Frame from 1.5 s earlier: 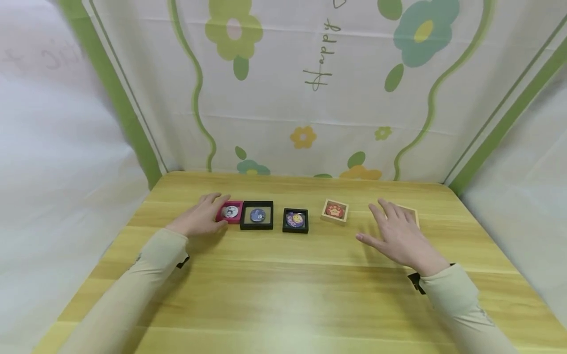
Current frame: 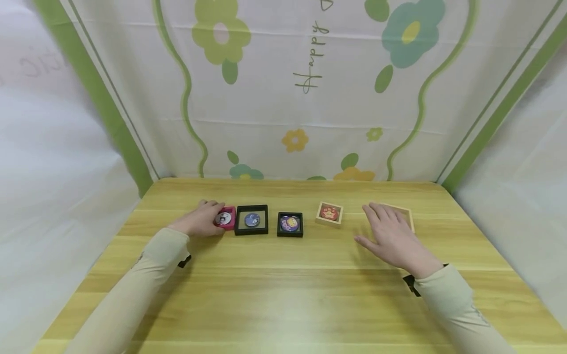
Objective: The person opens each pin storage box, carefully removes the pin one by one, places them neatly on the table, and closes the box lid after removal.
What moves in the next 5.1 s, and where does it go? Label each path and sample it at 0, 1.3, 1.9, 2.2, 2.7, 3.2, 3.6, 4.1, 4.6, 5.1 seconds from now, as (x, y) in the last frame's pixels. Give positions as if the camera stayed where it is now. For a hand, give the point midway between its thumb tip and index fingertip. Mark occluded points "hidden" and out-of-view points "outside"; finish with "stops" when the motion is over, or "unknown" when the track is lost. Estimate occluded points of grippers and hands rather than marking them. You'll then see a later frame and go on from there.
pink square pin box: (225, 218) (265, 231) (280, 253) (284, 252) (287, 250) (285, 249) (285, 251) (286, 252) (286, 250) (285, 255)
white round cartoon pin: (224, 218) hidden (278, 252) (282, 252) (286, 250) (283, 249) (284, 251) (285, 251) (284, 249) (282, 255)
left hand: (222, 217) (263, 227) (278, 249) (284, 253) (286, 254) (285, 254) (285, 254) (286, 257) (285, 251) (290, 254)
right hand: (362, 223) (319, 240) (289, 256) (293, 257) (293, 256) (291, 256) (291, 255) (292, 258) stops

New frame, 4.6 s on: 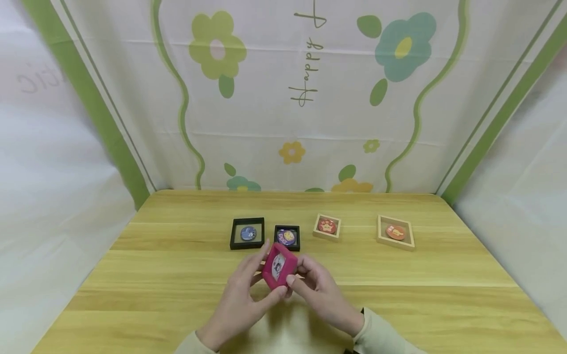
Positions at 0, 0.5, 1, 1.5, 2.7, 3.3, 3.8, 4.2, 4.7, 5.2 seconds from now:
pink square pin box: (280, 266) (279, 272) (282, 273) (286, 270) stops
left hand: (279, 267) (284, 270) (284, 273) (284, 271) (286, 271) stops
right hand: (285, 277) (283, 276) (281, 266) (281, 268) (284, 270) (285, 272) (285, 273) (284, 274) (280, 273) (281, 269)

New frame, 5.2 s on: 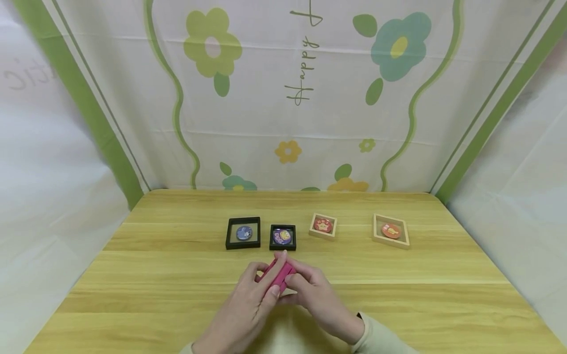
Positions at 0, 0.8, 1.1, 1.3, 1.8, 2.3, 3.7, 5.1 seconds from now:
pink square pin box: (283, 273) (284, 277) (287, 266) (292, 260) (298, 252) (294, 248) (300, 256) (294, 253)
white round cartoon pin: hidden (282, 277) (284, 263) (289, 256) (298, 252) (294, 250) (300, 257) (309, 248)
left hand: (282, 275) (286, 269) (286, 254) (290, 245) (293, 231) (288, 226) (295, 234) (292, 228)
right hand: (277, 269) (287, 267) (293, 259) (299, 252) (306, 247) (305, 244) (302, 258) (313, 246)

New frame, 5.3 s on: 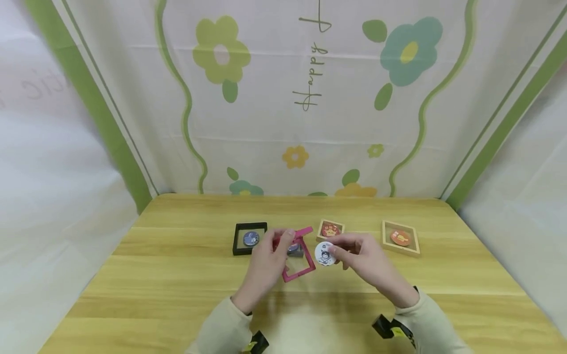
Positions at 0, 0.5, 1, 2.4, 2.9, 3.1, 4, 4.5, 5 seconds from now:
pink square pin box: (297, 257) (293, 252) (294, 253) (271, 246) (233, 236) (217, 234) (207, 232) stops
white round cartoon pin: (325, 254) (337, 271) (343, 284) stops
left hand: (293, 233) (288, 230) (289, 229) (264, 224) (224, 214) (208, 212) (197, 212) (198, 215) (203, 224)
right hand: (326, 249) (338, 270) (346, 284) (340, 276) (341, 276) (344, 276) (350, 277) stops

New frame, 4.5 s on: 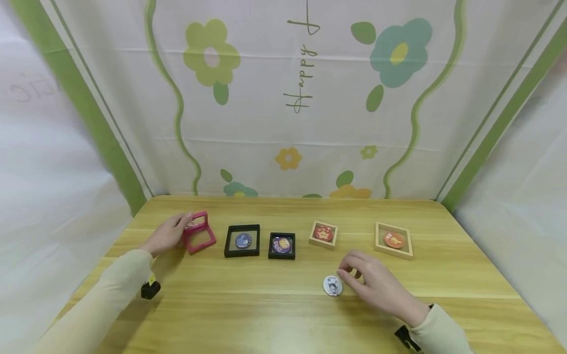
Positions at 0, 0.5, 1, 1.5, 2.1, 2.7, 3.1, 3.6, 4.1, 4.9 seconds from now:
left hand: (189, 217) (194, 226) (198, 237) (198, 243) (194, 247) (196, 249) (196, 250) (198, 252) (219, 236) (242, 240)
right hand: (339, 278) (340, 278) (339, 281) (338, 286) (337, 288) (336, 289) (336, 289) (337, 289) (336, 287) (335, 282)

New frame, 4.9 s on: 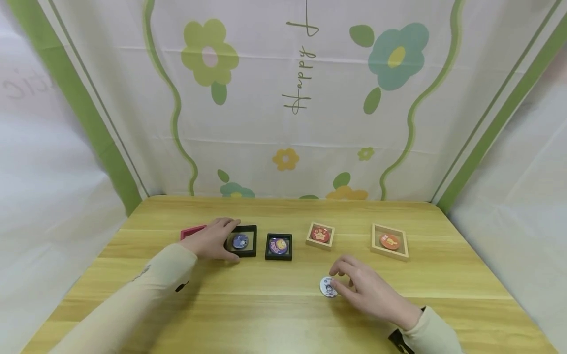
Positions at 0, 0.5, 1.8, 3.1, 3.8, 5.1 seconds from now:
large black box with blue pin: (241, 241) (240, 241) (265, 248) (308, 293) stops
left hand: (238, 241) (237, 242) (263, 245) (315, 281) (318, 291) (318, 289)
right hand: (331, 283) (331, 285) (330, 287) (317, 301) stops

